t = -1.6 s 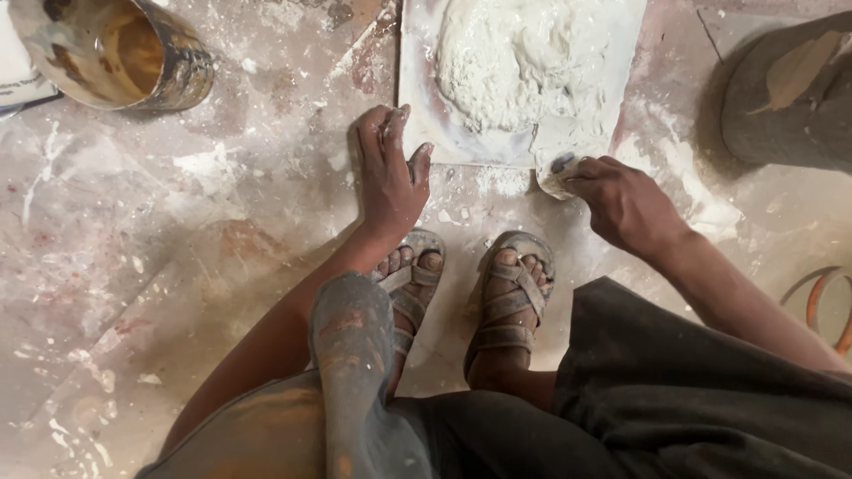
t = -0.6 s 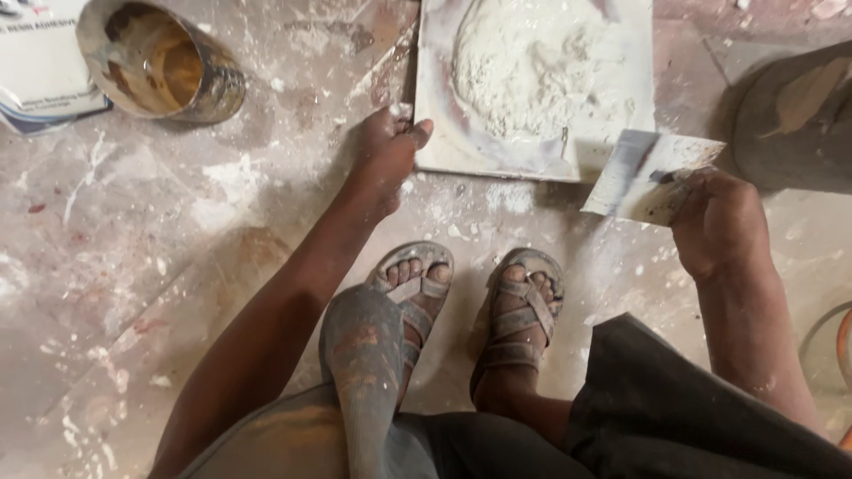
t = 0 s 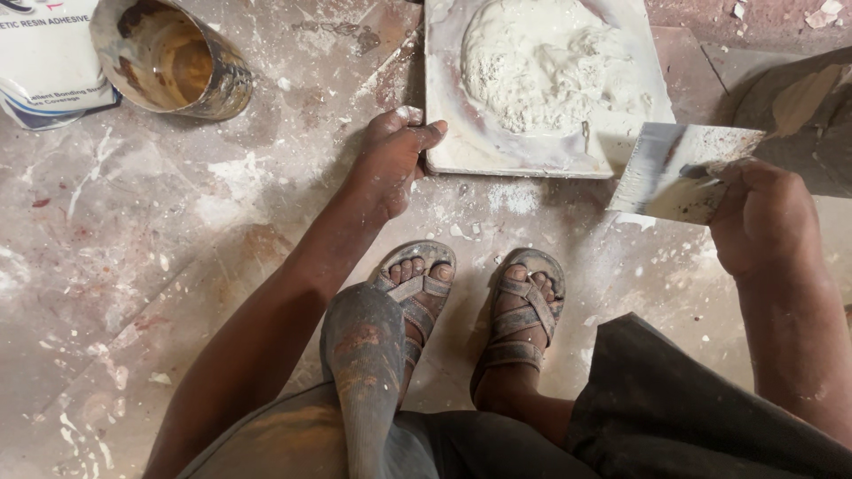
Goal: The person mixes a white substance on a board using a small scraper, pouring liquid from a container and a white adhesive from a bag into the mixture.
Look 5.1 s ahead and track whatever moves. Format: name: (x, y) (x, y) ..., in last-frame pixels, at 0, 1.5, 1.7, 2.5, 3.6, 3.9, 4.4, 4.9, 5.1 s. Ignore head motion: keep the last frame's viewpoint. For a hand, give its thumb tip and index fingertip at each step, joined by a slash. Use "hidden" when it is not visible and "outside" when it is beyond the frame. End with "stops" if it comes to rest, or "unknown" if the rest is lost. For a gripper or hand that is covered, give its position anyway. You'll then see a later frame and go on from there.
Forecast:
flat metal scraper: (683, 173) hidden hidden hidden (473, 145) (501, 113) (459, 41) (621, 23) (623, 91)
square mixing board with white paste: (543, 75) (525, 90) stops
left hand: (441, 126)/(432, 122) (448, 196)/(419, 138) (449, 196)/(420, 137) (449, 197)/(413, 137) (433, 184)/(409, 137) (433, 185)/(404, 136) (436, 187)/(411, 136) (435, 191)/(415, 136) (435, 192)/(420, 136)

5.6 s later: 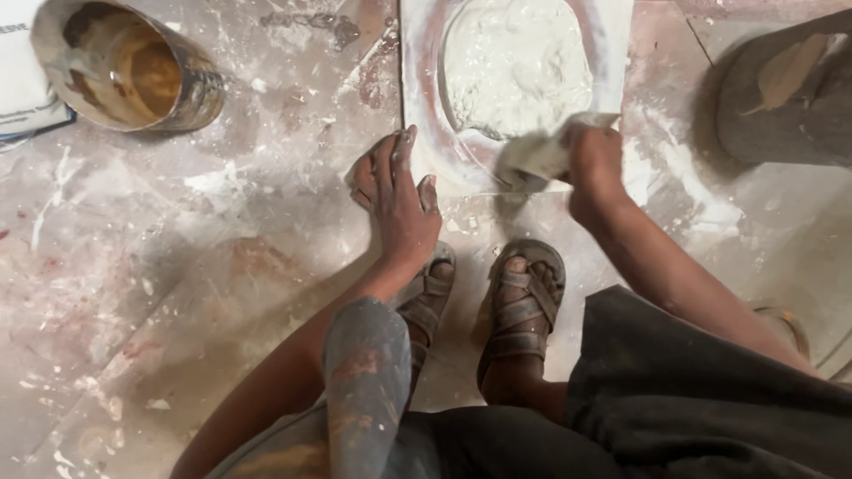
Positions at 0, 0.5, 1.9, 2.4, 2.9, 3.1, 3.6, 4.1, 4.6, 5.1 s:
flat metal scraper: (552, 150) (559, 71) (550, 22) (539, 59) (584, 76) (601, 83) (590, 57) (574, 161) (675, 98) (644, 22)
right hand: (569, 133)/(566, 130) (585, 74)/(562, 71) (609, 24)/(582, 23) (559, 54)/(557, 62) unknown

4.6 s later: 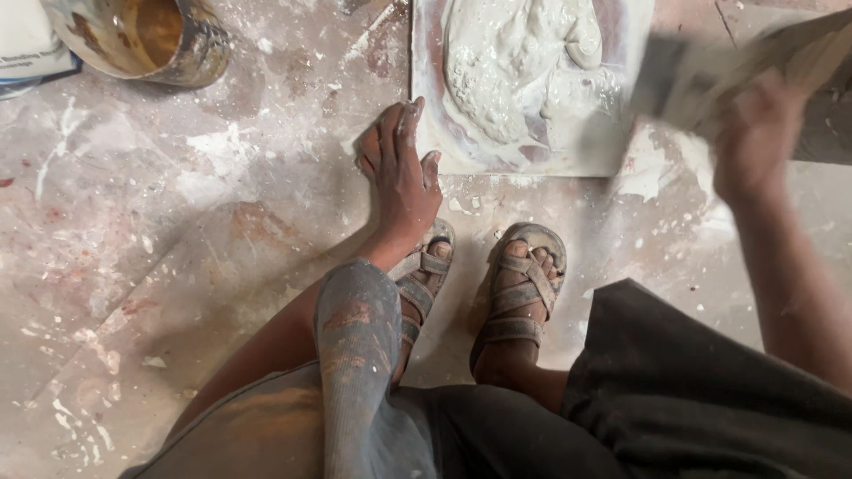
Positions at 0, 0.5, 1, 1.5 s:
flat metal scraper: (686, 84) (659, 7) hidden hidden
right hand: (721, 91)/(704, 92) outside unknown

